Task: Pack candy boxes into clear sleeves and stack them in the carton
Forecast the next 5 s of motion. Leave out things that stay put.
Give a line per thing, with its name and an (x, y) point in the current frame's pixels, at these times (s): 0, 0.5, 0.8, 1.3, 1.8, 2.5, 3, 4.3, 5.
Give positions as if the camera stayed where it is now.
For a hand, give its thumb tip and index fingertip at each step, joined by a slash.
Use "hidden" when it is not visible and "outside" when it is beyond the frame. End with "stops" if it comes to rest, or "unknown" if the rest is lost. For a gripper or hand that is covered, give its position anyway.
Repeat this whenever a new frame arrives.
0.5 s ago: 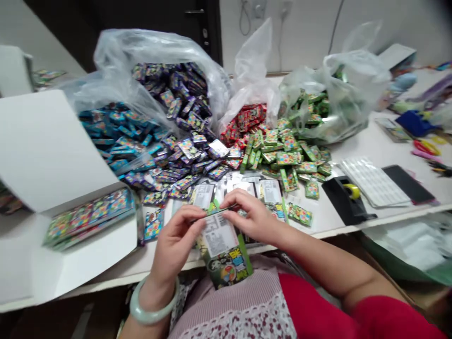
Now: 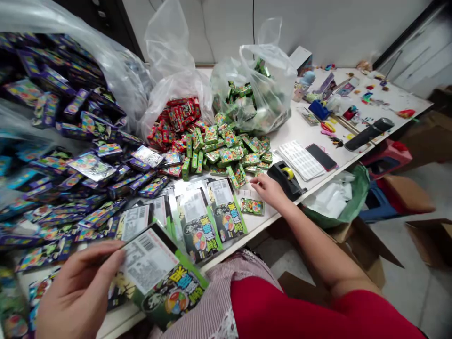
clear sleeve with green-black print: (161, 278) (166, 280) (169, 281) (143, 307) (148, 288) (149, 250) (125, 245) (132, 256) (125, 257)
green candy box: hidden hidden hidden hidden hidden hidden (231, 175) (179, 201) hidden
right hand: (249, 186)/(246, 184) (255, 192)/(256, 194) (183, 226)/(190, 228) (125, 252)/(135, 252) (152, 223)/(151, 224) (223, 211)/(222, 201) (229, 181)/(235, 163) (181, 204)/(182, 184) (148, 233)/(141, 213)

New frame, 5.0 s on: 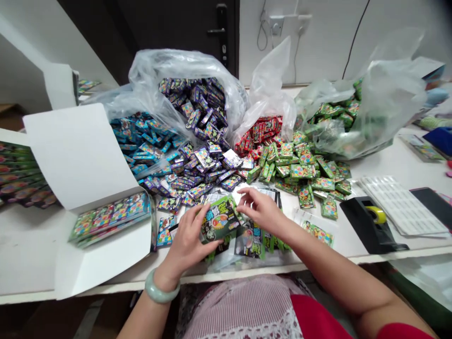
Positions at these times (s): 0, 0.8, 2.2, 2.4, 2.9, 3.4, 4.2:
clear sleeve with green-black print: (219, 221) (201, 216) (215, 222) (216, 221) (221, 225) (206, 217) (204, 221)
red candy box: hidden (243, 143) (253, 204) (248, 199) hidden hidden hidden
purple candy box: (232, 158) (232, 158) (232, 158) (232, 158) (232, 158) (231, 158) (250, 200)
left hand: (220, 237)/(214, 203) (202, 227)/(190, 199) (215, 235)/(207, 203) (216, 236)/(209, 202) (219, 242)/(213, 206) (209, 232)/(200, 201) (209, 235)/(198, 204)
right hand: (236, 211)/(233, 195) (245, 147)/(246, 138) (255, 217)/(252, 188) (251, 214)/(242, 186) (244, 231)/(226, 196) (236, 163)/(235, 159) (259, 218)/(245, 192)

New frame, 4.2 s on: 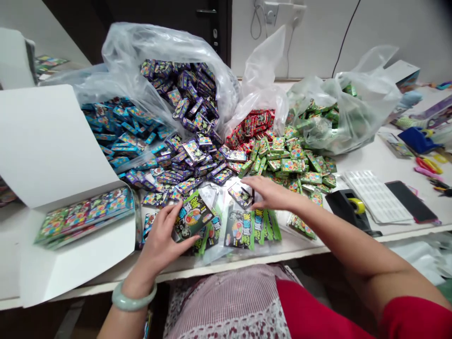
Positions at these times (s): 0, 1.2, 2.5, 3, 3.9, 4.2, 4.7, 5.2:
clear sleeve with green-black print: (192, 218) (203, 222) (167, 229) (200, 221) (215, 225) (211, 218) (225, 249) (222, 253)
blue candy box: hidden hidden (195, 176) (248, 198) (233, 215) (223, 204) hidden hidden
left hand: (198, 232)/(186, 200) (208, 242)/(195, 206) (175, 244)/(148, 214) (204, 235)/(192, 202) (213, 245)/(208, 207) (214, 237)/(198, 204) (216, 237)/(202, 211) (212, 246)/(200, 220)
right hand: (249, 213)/(235, 187) (218, 216)/(210, 195) (201, 165)/(194, 163) (245, 205)/(243, 186) (239, 230)/(216, 207) (228, 226)/(223, 199) (237, 219)/(244, 202) (235, 222)/(237, 214)

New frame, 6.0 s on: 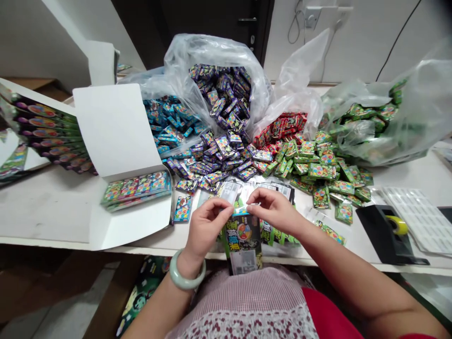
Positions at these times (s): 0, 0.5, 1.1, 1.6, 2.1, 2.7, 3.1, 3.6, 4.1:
clear sleeve with green-black print: (244, 243) (241, 244) (242, 229) (244, 229) (245, 228) (253, 240) (246, 238) (246, 240) (130, 190)
left hand: (232, 208)/(231, 209) (228, 221)/(228, 216) (234, 206)/(232, 201) unknown
right hand: (246, 209)/(249, 207) (248, 219)/(247, 219) (321, 204)/(315, 200) (328, 211)/(327, 212) (331, 213)/(329, 215) (250, 203)/(255, 209) (243, 202)/(249, 207) (241, 211)/(242, 211) (247, 208)/(246, 207)

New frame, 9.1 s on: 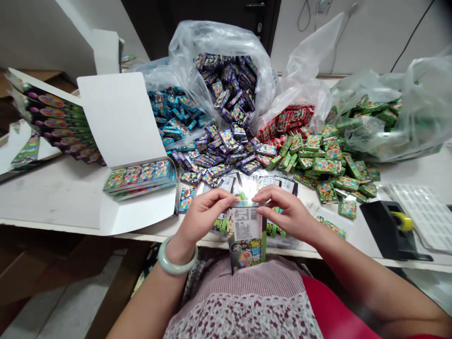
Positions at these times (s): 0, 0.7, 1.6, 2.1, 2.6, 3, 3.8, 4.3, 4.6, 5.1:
clear sleeve with green-black print: (247, 237) (248, 234) (256, 234) (247, 224) (252, 224) (254, 231) (248, 232) (240, 206) (238, 197) (245, 200)
left hand: (233, 198)/(237, 203) (233, 210)/(239, 206) (238, 207)/(244, 204) (234, 199)/(231, 193) (239, 198)/(237, 193) (243, 203)/(245, 201) (242, 203)/(238, 195) unknown
right hand: (257, 209)/(254, 205) (259, 206)/(255, 203) (262, 207)/(258, 205) (332, 201)/(327, 200) (327, 204)/(325, 205) (257, 195)/(259, 199) (242, 198)/(244, 199) (322, 160)/(326, 155) (325, 162)/(338, 154) (328, 167)/(326, 155)

